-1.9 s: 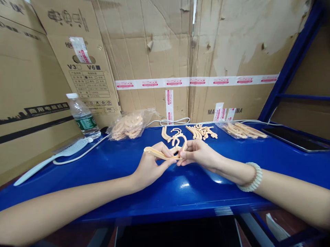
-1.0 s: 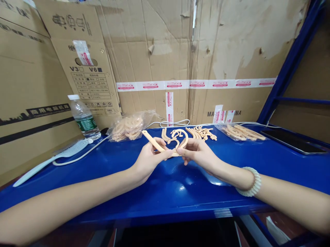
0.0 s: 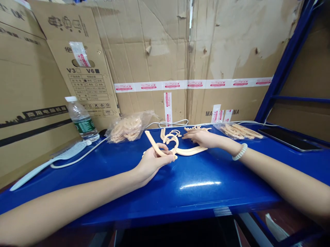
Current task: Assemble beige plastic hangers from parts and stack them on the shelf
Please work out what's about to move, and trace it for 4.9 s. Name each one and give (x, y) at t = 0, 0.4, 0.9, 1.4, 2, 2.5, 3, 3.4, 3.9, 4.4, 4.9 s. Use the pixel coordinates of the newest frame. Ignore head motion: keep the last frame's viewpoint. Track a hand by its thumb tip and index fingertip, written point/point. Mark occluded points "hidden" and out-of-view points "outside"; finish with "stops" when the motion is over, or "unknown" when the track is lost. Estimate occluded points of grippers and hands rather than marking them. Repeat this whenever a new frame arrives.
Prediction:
beige hanger hook: (174, 141) (174, 141) (173, 141) (170, 140) (170, 139) (164, 146) (164, 149) stops
beige hanger arm: hidden hidden (195, 131) (198, 121) (181, 128) (184, 141) stops
left hand: (177, 158)/(167, 149) (176, 158)/(167, 149) (175, 156)/(167, 149) (175, 154)/(167, 150) (174, 155)/(171, 151) (177, 161)/(171, 156) (177, 164)/(171, 159) stops
right hand: (193, 140)/(181, 139) (199, 137)/(187, 141) (196, 139)/(191, 144) (200, 114)/(202, 112) (188, 143)/(185, 131) (177, 160)/(177, 152) (177, 160)/(178, 151) (173, 163)/(177, 154) (175, 160)/(177, 153) (178, 162)/(177, 155) (175, 164)/(176, 155)

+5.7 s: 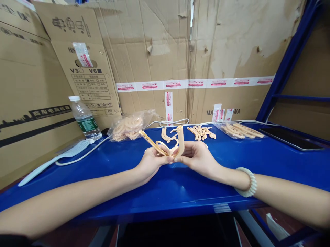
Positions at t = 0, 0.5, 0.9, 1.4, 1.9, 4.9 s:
beige hanger arm: (155, 145) (154, 143) (161, 146) (161, 152) (166, 153) (163, 150)
beige hanger hook: (164, 145) (165, 136) (178, 131) (174, 141) (177, 141) (177, 139)
beige hanger arm: (181, 144) (189, 138) (192, 145) (190, 150) (192, 151) (197, 149)
left hand: (177, 159)/(169, 155) (173, 150)/(168, 148) (155, 143)/(152, 141) (156, 157)/(153, 154) (165, 158)/(167, 156) (169, 227)/(170, 220)
right hand: (172, 161)/(172, 154) (178, 151)/(180, 145) (197, 145)/(197, 143) (197, 158)/(192, 150) (200, 160)/(199, 152) (203, 140)/(201, 136)

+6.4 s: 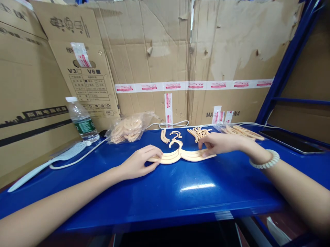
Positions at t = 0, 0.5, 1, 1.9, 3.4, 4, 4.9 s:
beige hanger arm: (162, 137) (162, 137) (162, 137) (163, 137) (163, 144) (158, 152) (161, 156)
beige hanger hook: (175, 132) (175, 132) (175, 132) (178, 123) (183, 132) (178, 138) (181, 143)
left hand: (158, 162)/(163, 159) (156, 157)/(158, 157) (151, 148)/(151, 150) (162, 141)/(166, 137) (170, 151)/(160, 140) (167, 155)/(163, 152) (172, 159)/(168, 159)
right hand: (203, 157)/(202, 152) (203, 149)/(202, 146) (204, 148)/(202, 146) (179, 134)/(183, 135) (177, 148)/(180, 148) (178, 153)/(179, 153) (177, 162)/(181, 158)

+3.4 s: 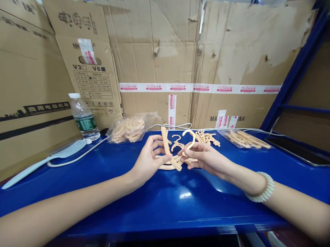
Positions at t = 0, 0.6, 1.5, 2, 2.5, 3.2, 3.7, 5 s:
beige hanger arm: (167, 148) (163, 157) (166, 162) (164, 161) (162, 152) (163, 153) (164, 154) (161, 150)
beige hanger hook: (190, 137) (185, 144) (188, 149) (188, 147) (188, 143) (181, 145) (182, 146) (179, 148)
beige hanger arm: hidden hidden hidden hidden hidden hidden (199, 138) (193, 135)
left hand: (174, 157)/(164, 144) (172, 160)/(167, 157) (177, 165)/(172, 165) (177, 165)/(170, 163) (173, 157)/(163, 146) (181, 168)/(171, 154) (182, 168)/(173, 156) (181, 166)/(172, 159)
right hand: (183, 153)/(184, 153) (183, 159)/(184, 159) (182, 168)/(186, 164) (179, 164)/(185, 161) (181, 159)/(182, 160) (193, 137)/(192, 139) (201, 146)/(198, 148) (186, 155)/(187, 149)

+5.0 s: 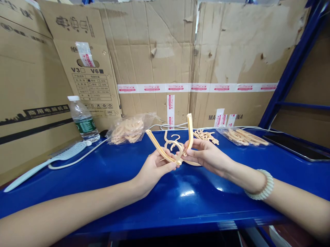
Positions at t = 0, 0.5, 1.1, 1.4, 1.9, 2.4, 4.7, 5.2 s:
beige hanger arm: (160, 149) (158, 150) (160, 150) (159, 151) (160, 150) (157, 143) (165, 154) (165, 154)
beige hanger hook: (177, 146) (166, 151) (172, 151) (171, 152) (171, 145) (168, 130) (179, 141) (179, 141)
beige hanger arm: (190, 134) (189, 143) (189, 145) (188, 146) (188, 145) (194, 144) (199, 153) (199, 153)
left hand: (179, 164)/(171, 157) (180, 164)/(170, 158) (181, 169)/(171, 160) (179, 170)/(170, 160) (179, 167)/(171, 159) (159, 138)/(159, 138) unknown
right hand: (184, 153)/(186, 148) (181, 163)/(180, 155) (182, 168)/(180, 158) (181, 169)/(179, 159) (179, 166)/(180, 159) (200, 148)/(200, 145) (202, 145)/(205, 146) (200, 139)/(206, 142)

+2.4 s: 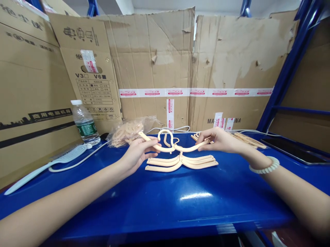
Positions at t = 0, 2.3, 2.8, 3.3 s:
beige hanger arm: (156, 146) (165, 155) stops
beige hanger hook: (168, 134) (178, 144) stops
beige hanger arm: (193, 148) (198, 156) stops
right hand: (198, 151)/(198, 148) (200, 148)/(203, 149) (198, 142)/(204, 145) (202, 129)/(208, 133)

